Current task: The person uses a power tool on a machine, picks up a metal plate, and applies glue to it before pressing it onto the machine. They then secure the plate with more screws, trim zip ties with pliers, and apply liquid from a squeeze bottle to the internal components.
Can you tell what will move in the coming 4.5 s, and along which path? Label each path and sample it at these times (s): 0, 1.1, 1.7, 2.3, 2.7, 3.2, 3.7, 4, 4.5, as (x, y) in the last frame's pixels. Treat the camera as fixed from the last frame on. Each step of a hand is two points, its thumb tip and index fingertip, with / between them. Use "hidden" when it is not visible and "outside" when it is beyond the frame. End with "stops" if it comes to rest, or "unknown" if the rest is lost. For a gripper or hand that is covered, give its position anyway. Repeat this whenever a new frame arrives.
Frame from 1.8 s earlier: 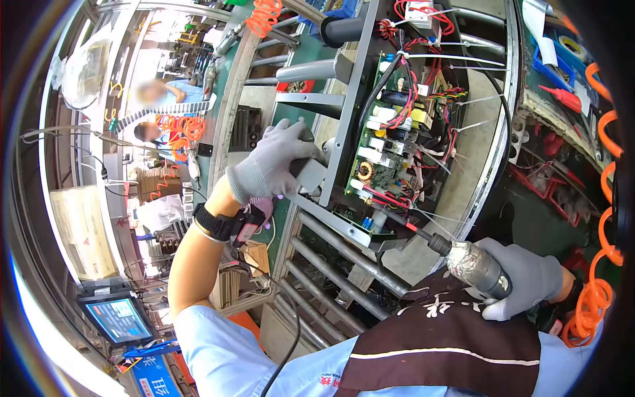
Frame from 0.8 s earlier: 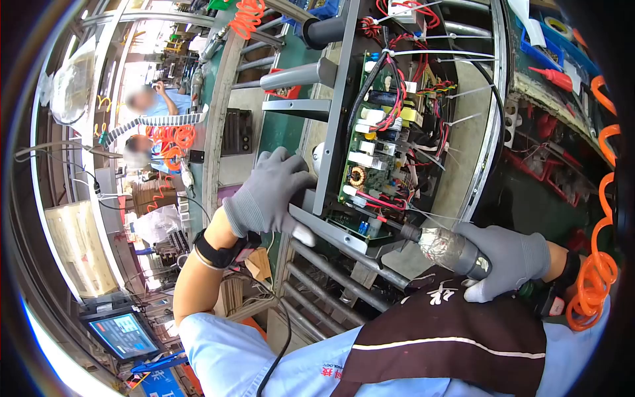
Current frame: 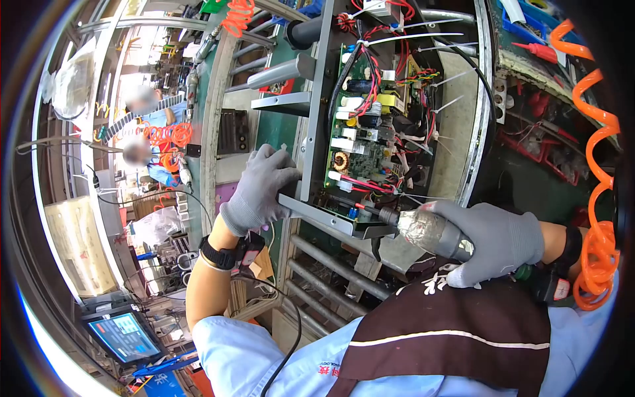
pneumatic screwdriver: (435, 234) (442, 219) (511, 217) (526, 240) (524, 243) (519, 247) (525, 245) (484, 227) (461, 216)
left hand: (296, 210)/(300, 176) (307, 207)/(305, 163) (310, 256)/(304, 246) (400, 250)/(411, 247) (403, 243)/(411, 226) (403, 245)/(410, 229) (338, 271)/(353, 254) (292, 200)/(274, 146) (300, 191)/(307, 163)
right hand: (457, 280)/(432, 214) (462, 265)/(424, 193) (537, 260)/(489, 197) (550, 269)/(505, 231) (547, 273)/(504, 234) (542, 275)/(500, 224) (546, 280)/(504, 226) (502, 261)/(468, 212) (477, 252)/(445, 206)

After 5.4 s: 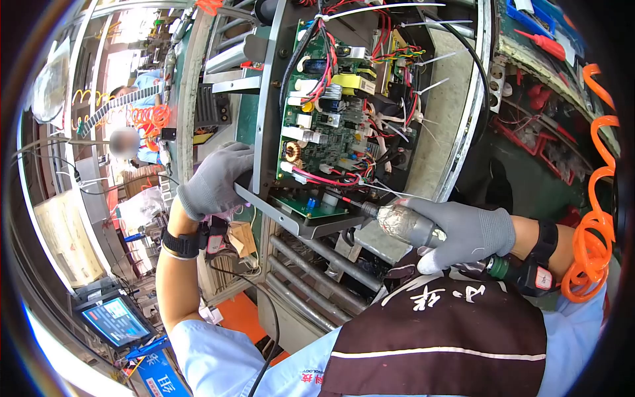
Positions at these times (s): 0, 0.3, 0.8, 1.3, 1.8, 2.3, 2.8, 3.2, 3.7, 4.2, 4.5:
pneumatic screwdriver: (410, 226) (405, 222) (404, 217) (411, 230) (398, 220) (399, 221) hidden hidden hidden hidden hidden
left hand: (255, 196)/(268, 168) (254, 197)/(267, 172) (249, 195)/(266, 169) (256, 188)/(263, 166) (259, 189)/(262, 168) (259, 195)/(262, 168) (254, 192)/(251, 179) (243, 206)/(233, 181) (266, 250)/(242, 213) (485, 0)/outside outside
right hand: (425, 264)/(397, 204) (430, 262)/(405, 194) (426, 248)/(394, 187) (427, 282)/(389, 197) (412, 282)/(381, 190) (403, 292)/(379, 197) unknown

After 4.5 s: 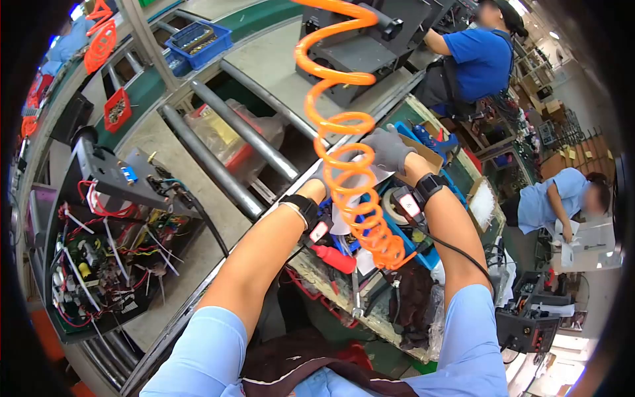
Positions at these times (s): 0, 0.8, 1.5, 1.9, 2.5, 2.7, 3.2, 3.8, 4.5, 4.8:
white backing paper strip: (342, 206) (320, 204) (207, 389) hidden hidden hidden hidden hidden hidden hidden
small cardboard parts box: (410, 178) (410, 178) (410, 178) (410, 178) (410, 178) (410, 178) (410, 178) (410, 167) (422, 167) (427, 167)
left hand: (349, 169)/(353, 160) (290, 198)/(291, 197) (216, 394)/(218, 393) (158, 363)/(156, 361) (177, 364)/(181, 363) (188, 369)/(193, 368) (194, 331)/(199, 326) (270, 301)/(270, 289) (412, 142)/(409, 140) (409, 156)/(404, 154)
right hand: (368, 159)/(364, 152) (398, 158)/(397, 141) (313, 282)/(316, 269) (268, 349)/(268, 342) (271, 357)/(274, 350) (259, 365)/(262, 356) (461, 227)/(452, 214) (418, 161)/(412, 153) (440, 156)/(439, 151) (443, 151)/(441, 147)

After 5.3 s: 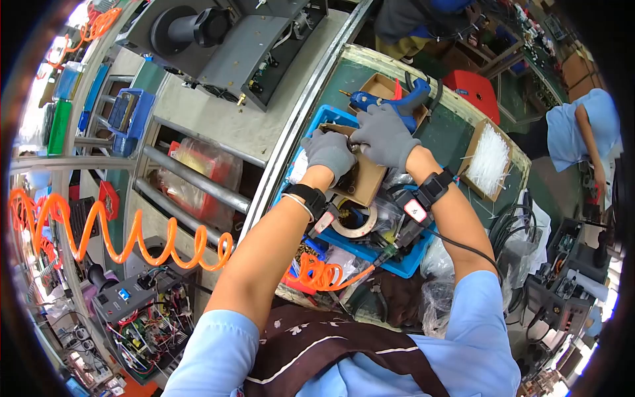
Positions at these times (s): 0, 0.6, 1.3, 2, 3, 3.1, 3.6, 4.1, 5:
small cardboard parts box: (361, 173) (363, 175) (360, 177) (352, 164) stops
small metal ring: hidden hidden hidden (390, 147) (176, 369) (149, 361) (112, 303) (110, 306) (113, 309)
left hand: (350, 157)/(343, 149) (353, 161)/(347, 148) (352, 164)/(347, 153) (375, 147)/(374, 146) (173, 375)/(179, 368) (157, 372)/(162, 366) (121, 339)/(118, 333) (115, 326)/(111, 324) (112, 316)/(111, 310)
right hand: (365, 141)/(359, 141) (372, 149)/(366, 147) (377, 162)/(377, 157) (398, 154)/(398, 145) (178, 374)/(170, 366) (150, 366)/(139, 352) (111, 304)/(109, 300) stops

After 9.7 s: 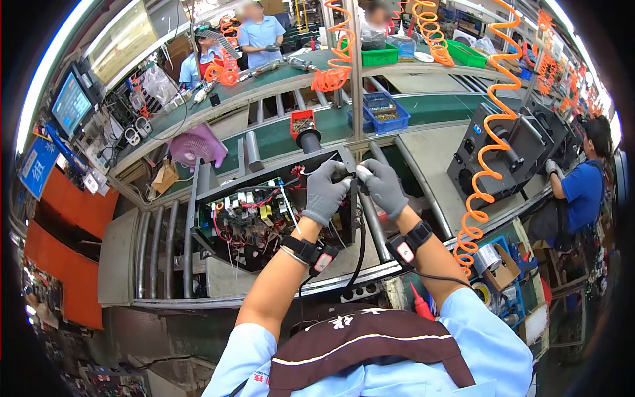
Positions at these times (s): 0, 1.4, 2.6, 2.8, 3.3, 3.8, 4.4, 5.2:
left hand: (347, 179)/(345, 169) (328, 147)/(334, 149) (338, 172)/(334, 149) (338, 171)/(334, 151) (336, 164)/(334, 148) (334, 155)/(330, 143) (330, 169)/(328, 146) (353, 180)/(332, 137)
right hand: (359, 169)/(356, 172) (354, 161)/(349, 171) (359, 172)/(357, 171) (357, 174)/(357, 173) (348, 191)/(357, 170) (350, 189)/(357, 170) (349, 190)/(357, 173) (343, 191)/(354, 174)

